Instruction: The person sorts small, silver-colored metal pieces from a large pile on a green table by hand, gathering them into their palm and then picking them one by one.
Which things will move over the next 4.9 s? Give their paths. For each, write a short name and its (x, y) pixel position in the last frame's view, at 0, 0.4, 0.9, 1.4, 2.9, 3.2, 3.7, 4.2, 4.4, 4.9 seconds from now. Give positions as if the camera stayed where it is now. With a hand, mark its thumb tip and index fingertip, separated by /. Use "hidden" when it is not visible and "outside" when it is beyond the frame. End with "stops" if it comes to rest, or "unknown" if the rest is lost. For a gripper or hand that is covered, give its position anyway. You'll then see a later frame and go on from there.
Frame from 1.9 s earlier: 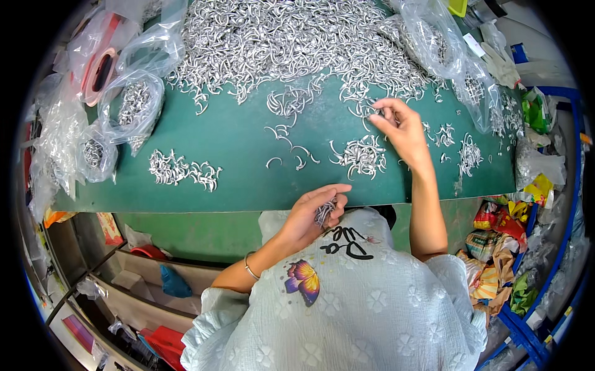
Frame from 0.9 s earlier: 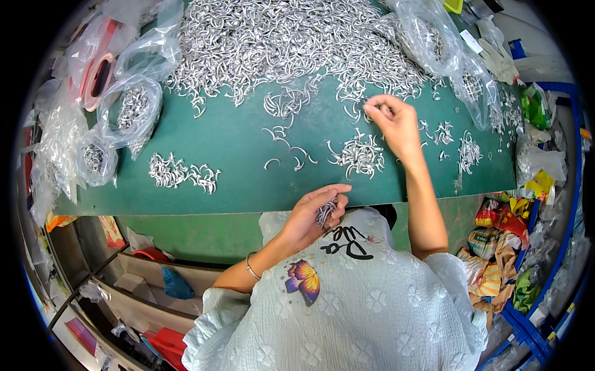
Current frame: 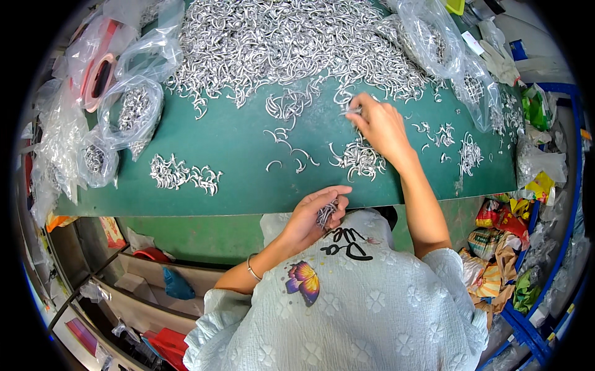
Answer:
handful of curved silver metal pieces: (327, 215) (327, 215) (326, 214) (327, 209) (330, 207) (330, 210) (329, 212) (337, 204) (333, 210) (335, 203)
right hand: (349, 116)/(358, 107) (372, 109)/(379, 108) (372, 125)/(375, 119) (371, 124)/(377, 125) (470, 147)/(474, 142) (425, 136)/(429, 127) (391, 147)/(391, 143) (370, 180)/(365, 172) (373, 153)/(380, 146) (366, 191)/(367, 179)

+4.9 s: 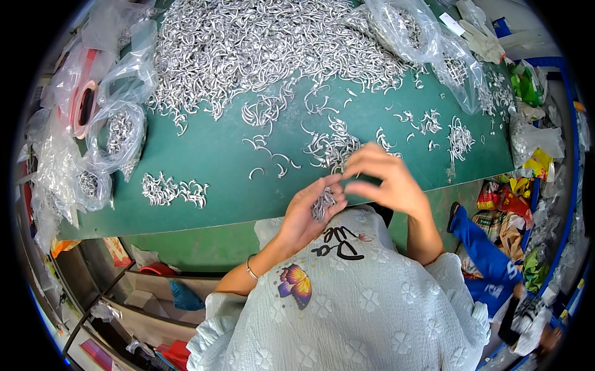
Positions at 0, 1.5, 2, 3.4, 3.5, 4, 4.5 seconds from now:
left hand: (320, 176)/(340, 173) (325, 184)/(343, 182) (317, 177)/(338, 174) (316, 173)/(337, 173) (317, 174)/(339, 177) (324, 181)/(341, 185) (318, 172)/(336, 177)
right hand: (351, 188)/(350, 177) (368, 147)/(374, 146) (351, 181)/(351, 175) (352, 175)/(352, 170) (351, 157)/(355, 151) (349, 146)/(354, 136) (347, 174)/(350, 169)

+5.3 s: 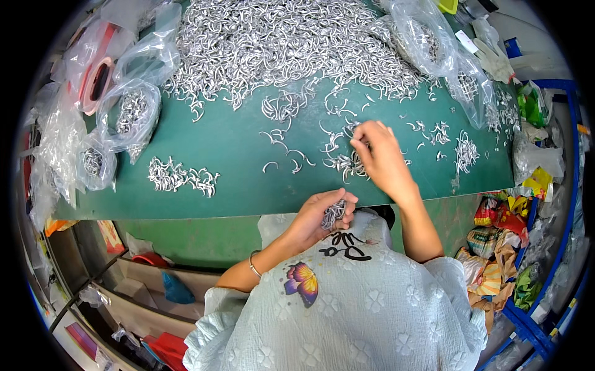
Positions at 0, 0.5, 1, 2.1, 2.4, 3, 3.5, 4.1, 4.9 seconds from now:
handful of curved silver metal pieces: (334, 213) (333, 214) (329, 211) (330, 206) (331, 211) (326, 211) (326, 211) (328, 211) (313, 187)
curved silver metal piece: hidden hidden hidden hidden hidden hidden hidden (355, 147) (345, 175)
left hand: (341, 190)/(355, 200) (341, 190)/(354, 200) (331, 181)/(345, 195) (329, 177)/(346, 184) (332, 181)/(349, 187) (332, 182)/(345, 190) (332, 183)/(345, 191) (334, 185)/(347, 183) (334, 174)/(342, 177)
right hand: (355, 143)/(356, 138) (349, 133)/(351, 128) (346, 141)/(348, 134) (350, 150)/(350, 144) (349, 150)/(351, 147) (345, 145)/(354, 138) (346, 138)/(346, 143) (362, 146)/(353, 148) (348, 183)/(346, 173)

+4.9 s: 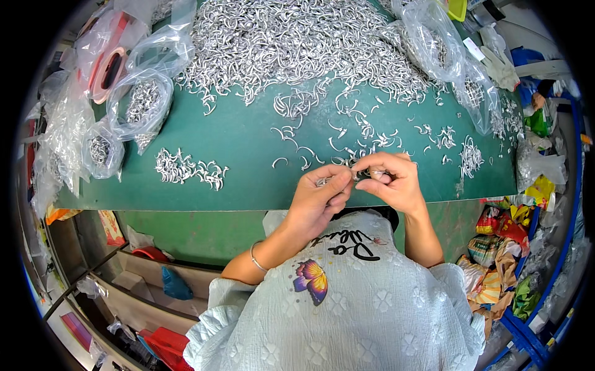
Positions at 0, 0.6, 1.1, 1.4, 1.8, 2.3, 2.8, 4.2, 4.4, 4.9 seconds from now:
handful of curved silver metal pieces: (323, 184) (319, 187) (325, 184) (316, 193) (314, 192) (334, 197) (332, 192) (322, 191) (322, 192) (326, 186)
curved silver metal piece: (354, 173) (355, 170) (356, 169) (344, 164) (338, 170) (351, 172) (357, 171) hidden hidden hidden
left hand: (343, 172)/(351, 175) (345, 182)/(348, 167) (350, 181)/(353, 167) (337, 181)/(346, 174) (333, 181)/(341, 182) (340, 175)/(346, 187) (321, 160)/(351, 166) (316, 160)/(332, 165) (315, 165)/(331, 167) (319, 160)/(337, 157)
right hand: (356, 181)/(355, 171) (360, 171)/(361, 164) (361, 169)/(361, 161) (347, 165)/(348, 162) (340, 177)/(341, 175) (352, 178)/(352, 175) (361, 171)/(358, 167) (333, 164)/(340, 157) (336, 114)/(346, 109) (342, 158)/(347, 153)

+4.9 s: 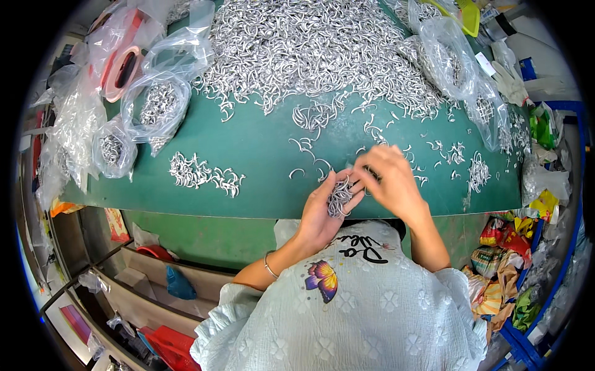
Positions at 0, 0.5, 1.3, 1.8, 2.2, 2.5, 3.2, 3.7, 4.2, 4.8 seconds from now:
handful of curved silver metal pieces: (339, 198) (342, 208) (339, 205) (343, 207) (341, 207) (341, 211) (335, 217) (334, 212) (333, 214) (336, 226)
curved silver metal piece: hidden (359, 131) (391, 149) (401, 169) (467, 174) hidden hidden hidden hidden hidden
left hand: (334, 171)/(351, 169) (344, 183)/(355, 183) (336, 178)/(352, 184) (340, 181)/(356, 188) (338, 182)/(354, 187) (341, 185)/(353, 190) (339, 190)/(346, 206) (328, 183)/(346, 194) (324, 187)/(344, 193) (340, 197)/(350, 214)
right hand: (357, 171)/(362, 166) (358, 122)/(361, 116) (400, 137)/(382, 130) (411, 170)/(391, 148) (469, 177)/(468, 163) (478, 177)/(482, 167) (359, 136)/(366, 131) (343, 171)/(347, 161) (333, 172)/(337, 165) (316, 153)/(322, 148)

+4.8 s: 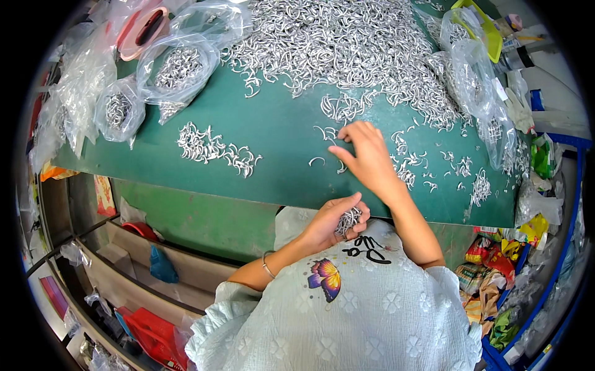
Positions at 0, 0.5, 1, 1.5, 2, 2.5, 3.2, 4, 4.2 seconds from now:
handful of curved silver metal pieces: (348, 221) (342, 214) (337, 207) (335, 204) (340, 209) (342, 210) (341, 207) (343, 201) (345, 202)
small cluster of silver metal pieces: (344, 107) (344, 107) (344, 107) (339, 109) (366, 139) stops
left hand: (355, 192)/(362, 210) (340, 184)/(355, 200) (329, 179)/(350, 189) (331, 174)/(345, 187) (341, 179)/(352, 195) (343, 180)/(352, 198) (339, 179)/(355, 188) (336, 172)/(357, 175) (341, 178)/(357, 180)
right hand: (336, 145)/(344, 142) (327, 161)/(331, 156) (320, 133)/(326, 123) (337, 125)/(340, 105) (390, 123)/(382, 118) (363, 141)/(369, 134) (376, 153)/(378, 148) (367, 165)/(367, 158) (362, 149)/(367, 143)

